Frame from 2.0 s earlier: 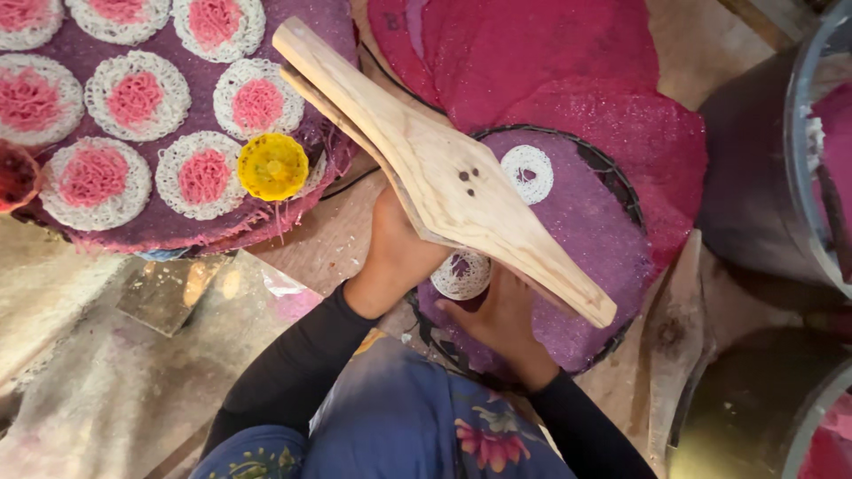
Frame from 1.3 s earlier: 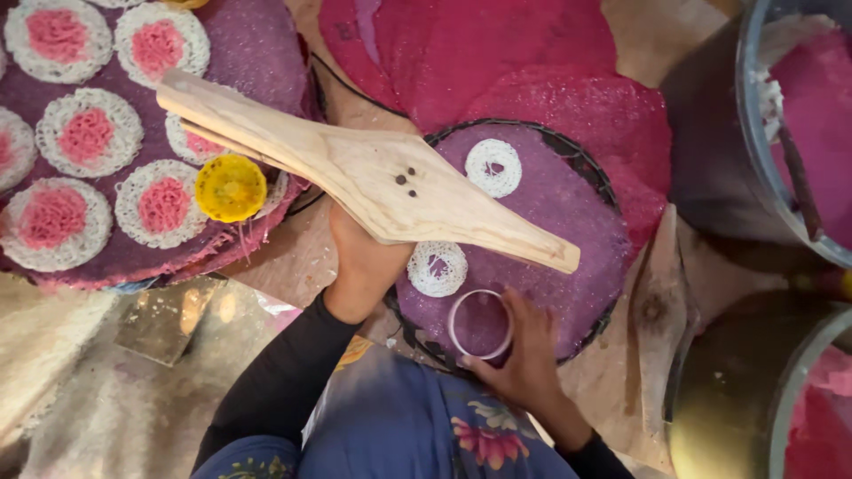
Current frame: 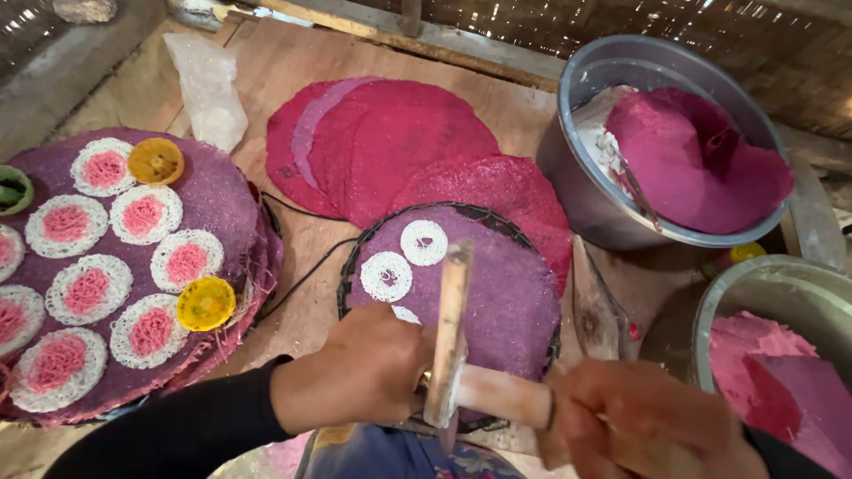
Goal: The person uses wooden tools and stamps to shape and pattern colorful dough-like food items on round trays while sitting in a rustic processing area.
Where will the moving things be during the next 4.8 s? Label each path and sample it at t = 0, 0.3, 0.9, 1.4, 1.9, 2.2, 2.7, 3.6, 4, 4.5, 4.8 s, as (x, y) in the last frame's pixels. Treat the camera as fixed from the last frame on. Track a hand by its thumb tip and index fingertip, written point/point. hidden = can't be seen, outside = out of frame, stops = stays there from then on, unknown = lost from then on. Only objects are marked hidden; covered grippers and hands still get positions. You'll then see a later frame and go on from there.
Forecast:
pale wooden press plunger with crossbar handle: (532, 403) (701, 312) (426, 180) (405, 189) (417, 190) (444, 183) (485, 151) (410, 135) (415, 116) (476, 345) (574, 329)
wooden press body with brass barrel: (446, 373) (438, 367) (477, 306) (507, 276) (500, 277) (469, 291) (528, 231) (478, 203) (377, 189) (335, 233) (363, 223)
long dough knife: (636, 194) (636, 194) (656, 175) (648, 107) (643, 133) (692, 158) (684, 266) (543, 276) (651, 190) (633, 191) (633, 191)
left hand: (427, 399)/(442, 357) (466, 403)/(477, 355) (408, 275)/(395, 247) (407, 254)/(385, 216) (444, 250)/(431, 215) (475, 250)/(481, 225) (546, 238)/(547, 203) (495, 182)/(445, 153) (425, 195)/(392, 147) (372, 291)/(397, 247) (403, 237)/(397, 213)
right hand: (590, 416)/(603, 397) (563, 317)/(547, 306) (655, 171)/(670, 168) (643, 109)/(647, 113) (633, 142)/(617, 138) (691, 162)/(676, 149) (705, 294)/(692, 254) (550, 309)/(554, 284) (661, 231)/(656, 225) (460, 270)/(465, 231) (602, 309)/(549, 277)

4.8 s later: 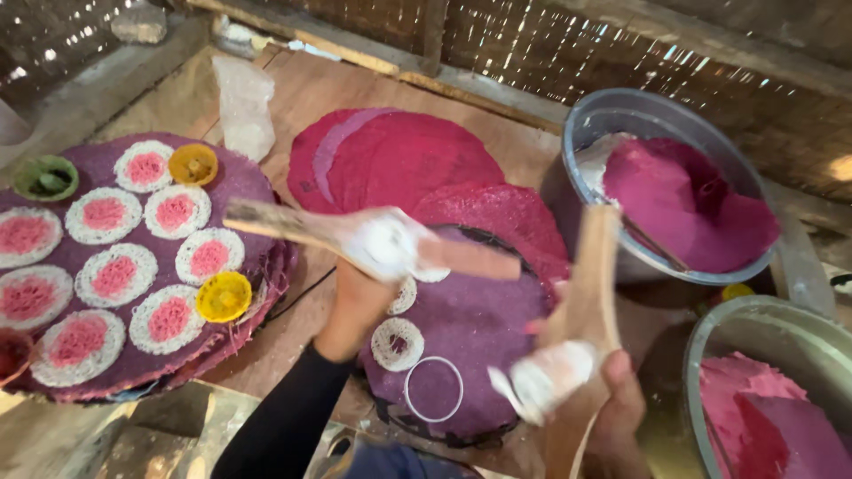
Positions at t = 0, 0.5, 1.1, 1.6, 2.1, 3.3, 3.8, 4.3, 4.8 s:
pale wooden press plunger with crossbar handle: (579, 366) (604, 363) (538, 434) (567, 287) (590, 249) (450, 287) (434, 295) (453, 297) (422, 296)
wooden press body with brass barrel: (383, 245) (446, 354) (467, 419) (512, 285) (558, 240) (410, 315) (402, 316) (427, 316) (391, 314)
small round woven tray with purple cloth: (455, 335) (455, 335) (455, 335) (455, 335) (454, 330) (467, 315) stops
left hand: (420, 262)/(416, 239) (458, 359)/(469, 324) (482, 460)/(480, 417) (357, 357)/(322, 326) (373, 350)/(341, 329) (300, 241)/(352, 226) (306, 242)/(333, 252) (337, 245)/(353, 259) (298, 240)/(318, 260)
right hand: (608, 349)/(556, 313) (579, 393)/(607, 323) (496, 476)/(550, 372) (524, 373)/(511, 340) (555, 308)/(552, 290) (515, 315)/(495, 332) (492, 325)/(489, 336) (509, 323)/(526, 339) (469, 328)/(491, 333)

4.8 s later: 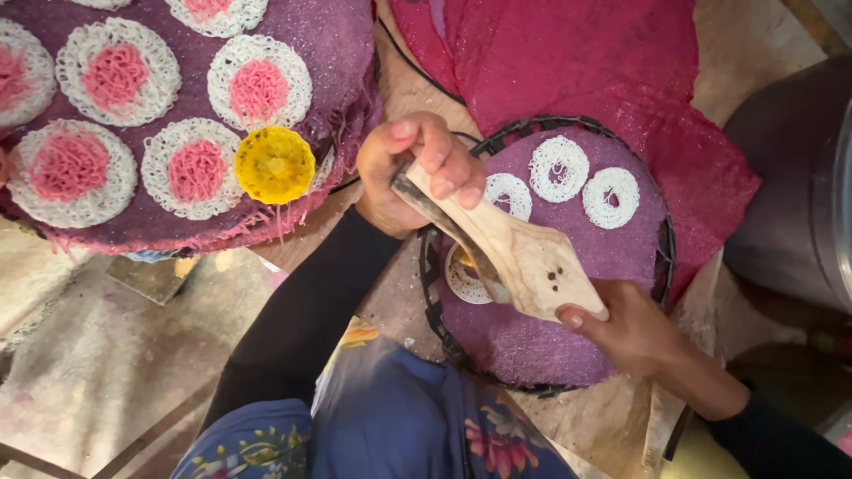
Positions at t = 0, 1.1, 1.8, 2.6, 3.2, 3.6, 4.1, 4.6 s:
pale wooden press plunger with crossbar handle: (532, 263) (561, 242) (551, 225) (549, 207) (642, 344) (592, 391) (548, 369) (568, 371)
wooden press body with brass barrel: (482, 266) (487, 256) (483, 242) (489, 228) (584, 344) (539, 382) (502, 363) (524, 366)
thin white ring mold: (473, 274) (473, 274) (480, 277) (524, 316) (488, 346) stops
left hand: (404, 128)/(423, 169) (541, 281)/(550, 216) (535, 270)/(542, 203) (539, 258)/(543, 200) (584, 397)/(619, 333) (493, 216)/(557, 281) (481, 242)/(475, 283) (501, 245)/(488, 281)
right hand: (561, 310)/(577, 316) (509, 303)/(524, 273) (458, 305)/(511, 255) (507, 342)/(556, 295) (643, 468)/(605, 386) (613, 430)/(567, 423) (555, 403)/(552, 411) (577, 410)/(587, 415)

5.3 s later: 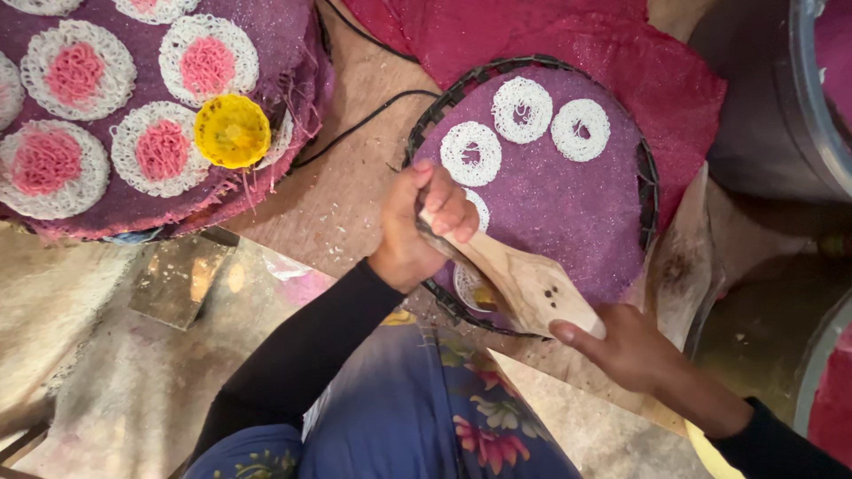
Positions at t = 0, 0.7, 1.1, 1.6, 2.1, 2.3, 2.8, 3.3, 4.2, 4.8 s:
pale wooden press plunger with crossbar handle: (532, 286) (588, 253) (460, 160) (401, 143) (566, 281) (725, 298) (732, 387) (759, 144) (568, 60) (558, 66)
wooden press body with brass barrel: (486, 286) (537, 207) (370, 120) (295, 134) (468, 207) (591, 281) (554, 279) (536, 311) (630, 200) (626, 197)
thin white ring mold: (481, 283) (481, 283) (487, 276) (533, 172) stops
left hand: (420, 162)/(424, 207) (568, 277)/(579, 231) (494, 196)/(477, 146) (448, 166)/(390, 109) (565, 292)/(586, 263) (592, 253)/(606, 234) (506, 294)/(532, 274) (582, 328)/(625, 297) (553, 164)/(558, 124) (557, 156)/(563, 122)
right hand: (552, 325)/(576, 331) (623, 313)/(567, 284) (483, 314)/(517, 239) (531, 201)/(595, 137) outside/(777, 188) outside (761, 271)/outside (631, 170)/(713, 65) outside outside

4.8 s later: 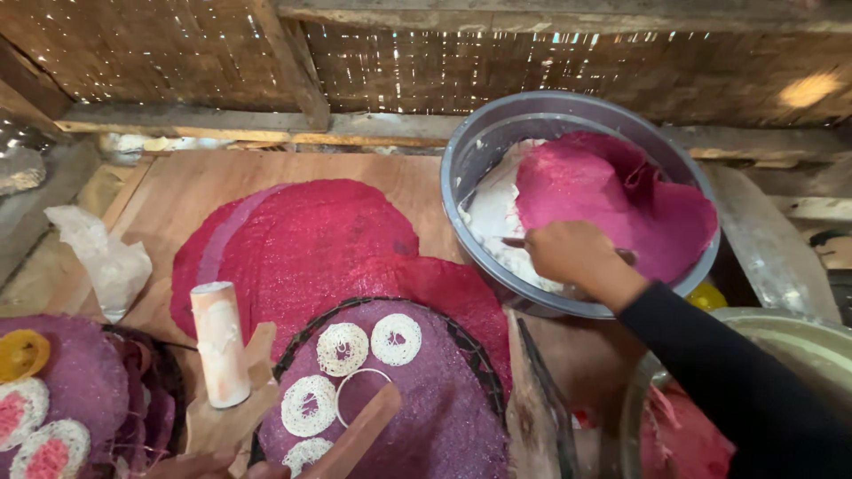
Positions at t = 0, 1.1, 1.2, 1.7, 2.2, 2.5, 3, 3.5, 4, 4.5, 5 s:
pale wooden press plunger with crossbar handle: (230, 392) (251, 375) (221, 385) (189, 382) (82, 385) (116, 391) (94, 377) (98, 374) (138, 385) outside outside
wooden press body with brass barrel: (353, 442) outside outside (289, 459) (171, 435) (189, 468) (165, 439) (197, 441) outside (107, 456) outside
long dough knife: (535, 245) (525, 187) (515, 193) (444, 383) (431, 421) (314, 392) (377, 422) (377, 439) (522, 252) (528, 280) (528, 280)
left hand: (273, 445)/(245, 432) (294, 452)/(271, 440) (293, 454)/(258, 441) (301, 413)/(259, 410) (204, 444)/(193, 401) (213, 434)/(146, 420) (164, 397)/(103, 402) (187, 392)/(126, 405) (148, 410)/(107, 389) (172, 435)/(153, 405) outside
right hand: (537, 249)/(541, 251) (529, 197)/(534, 196) (538, 213)/(537, 204) (456, 441)/(454, 403) outside/(439, 459) outside outside outside/(367, 477) (525, 303)/(528, 281) outside/(366, 448) outside

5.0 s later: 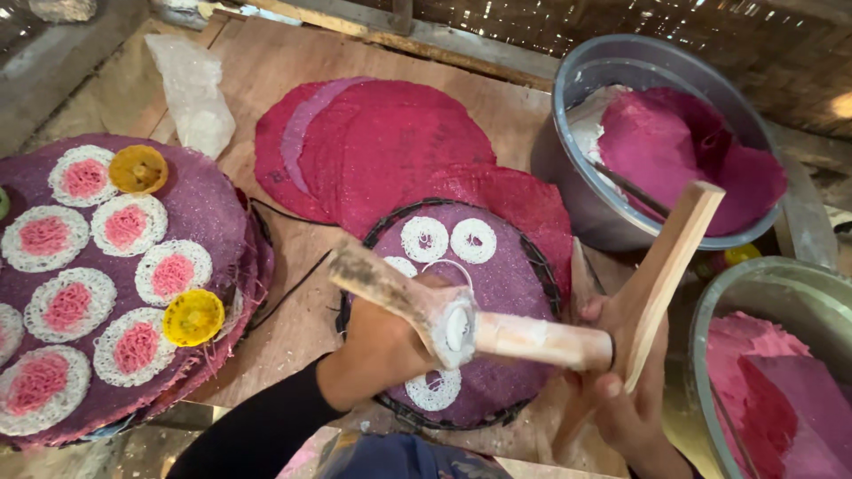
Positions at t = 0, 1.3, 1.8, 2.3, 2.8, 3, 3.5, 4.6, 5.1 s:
pale wooden press plunger with crossbar handle: (623, 343) (536, 237) (495, 242) (490, 246) (500, 241) (476, 239) (480, 241) (452, 224) (447, 218)
wooden press body with brass barrel: (446, 326) (470, 238) (459, 259) (454, 261) (464, 249) (443, 247) (450, 251) (414, 244) (410, 239)
left hand: (466, 346)/(459, 310) (352, 134)/(422, 101) (384, 163)/(406, 181) (380, 173)/(398, 193) (400, 168)/(407, 194) (377, 159)/(387, 188) (381, 166)/(393, 192) (457, 251)/(446, 215) (459, 251)/(449, 215)
right hand: (610, 378)/(644, 295) (582, 270)/(537, 295) (540, 275)/(530, 288) (529, 277)/(529, 297) (534, 274)/(555, 287) (509, 269)/(533, 280) (518, 267)/(551, 295) (432, 308)/(434, 291) (439, 310)/(438, 287)

